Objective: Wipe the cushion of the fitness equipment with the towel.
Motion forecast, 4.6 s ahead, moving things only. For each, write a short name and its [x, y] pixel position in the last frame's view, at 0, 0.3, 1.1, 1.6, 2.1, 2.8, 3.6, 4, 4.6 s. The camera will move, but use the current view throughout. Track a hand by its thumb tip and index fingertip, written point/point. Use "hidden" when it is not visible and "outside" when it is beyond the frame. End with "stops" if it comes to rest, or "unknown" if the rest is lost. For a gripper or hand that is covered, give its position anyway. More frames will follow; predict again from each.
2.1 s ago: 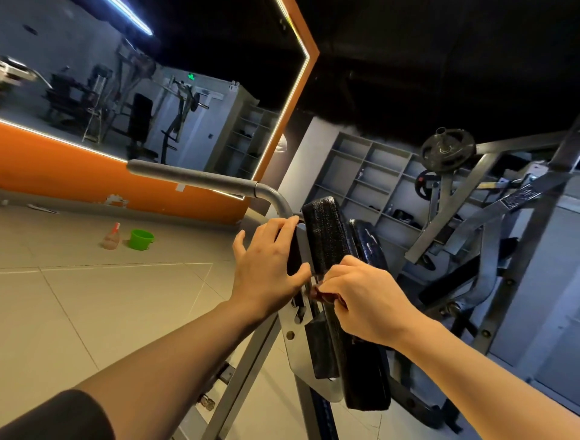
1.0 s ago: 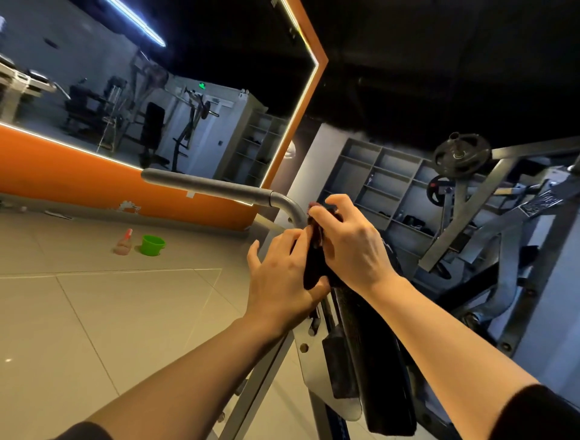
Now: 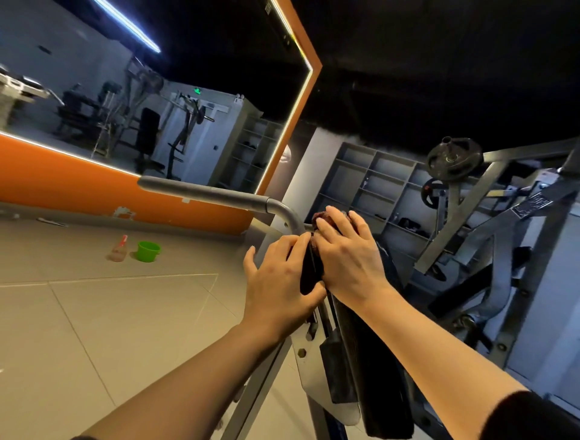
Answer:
dark reddish-brown towel: [323, 219] [336, 257] [344, 336] [332, 262] [347, 306] [357, 302] [349, 274] [331, 269] [299, 282]
left hand: [327, 278]/[311, 232] [328, 277]/[311, 232] [326, 278]/[308, 229] [328, 277]/[309, 230] [380, 314]/[362, 276] [366, 285]/[364, 266] [351, 255]/[346, 261] [333, 258]/[336, 237] [365, 266]/[370, 246]
right hand: [320, 258]/[317, 240] [343, 306]/[338, 290] [353, 316]/[353, 317] [338, 290]/[334, 274] [351, 309]/[346, 259] [367, 290]/[374, 270] [376, 259]/[379, 255] [356, 260]/[347, 251] [375, 326]/[382, 316]

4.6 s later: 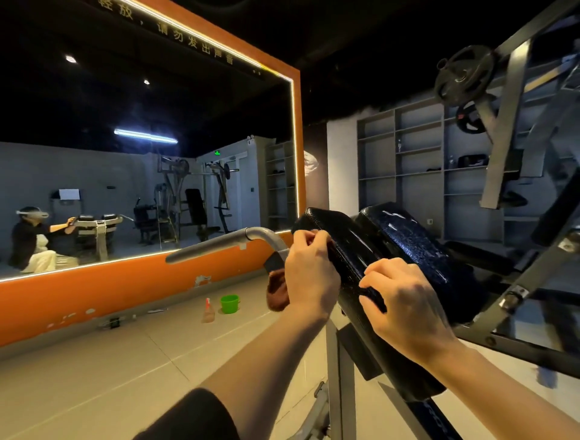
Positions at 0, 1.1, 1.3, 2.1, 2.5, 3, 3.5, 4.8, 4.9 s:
dark reddish-brown towel: [277, 289] [342, 274] [331, 274] [352, 288] [348, 294] [373, 321] [370, 305] [349, 293] [379, 344]
left hand: [330, 250]/[328, 230] [352, 292]/[343, 260] [334, 283]/[331, 255] [359, 302]/[352, 273] [350, 312]/[346, 288] [378, 341]/[366, 313] [384, 320]/[363, 291] [372, 328]/[365, 309] [393, 380]/[391, 360]
right hand: [362, 298]/[362, 288] [376, 322]/[374, 294] [376, 322]/[375, 292] [395, 333]/[398, 285] [411, 359]/[417, 300] [431, 388]/[421, 310] [409, 350]/[401, 286] [406, 351]/[398, 302] [408, 362]/[397, 310]

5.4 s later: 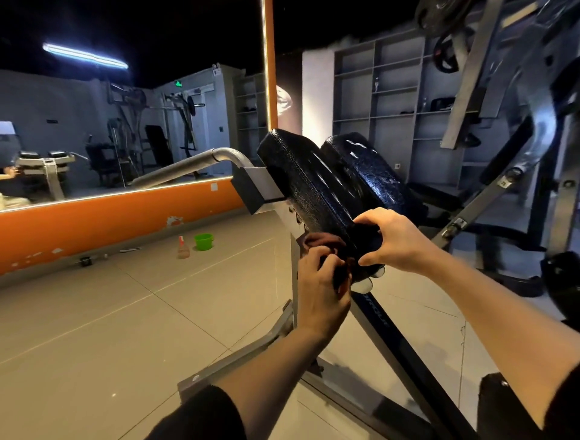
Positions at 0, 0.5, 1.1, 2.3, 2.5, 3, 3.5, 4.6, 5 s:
dark reddish-brown towel: [326, 247] [350, 264] [304, 189] [315, 208] [328, 252] [288, 187] [266, 173] [280, 167] [347, 261]
left hand: [347, 275]/[341, 263] [359, 287]/[350, 260] [319, 210]/[300, 188] [328, 234]/[317, 204] [343, 274]/[330, 241] [311, 224]/[274, 164] [272, 204]/[240, 163] [287, 231]/[259, 184] [291, 252]/[264, 203]
right hand: [358, 262]/[352, 221] [369, 267]/[362, 224] [359, 243]/[353, 206] [354, 247]/[346, 215] [345, 246]/[338, 214] [285, 189]/[277, 160] [276, 190]/[269, 173] [291, 188]/[284, 171] [352, 287]/[350, 278]

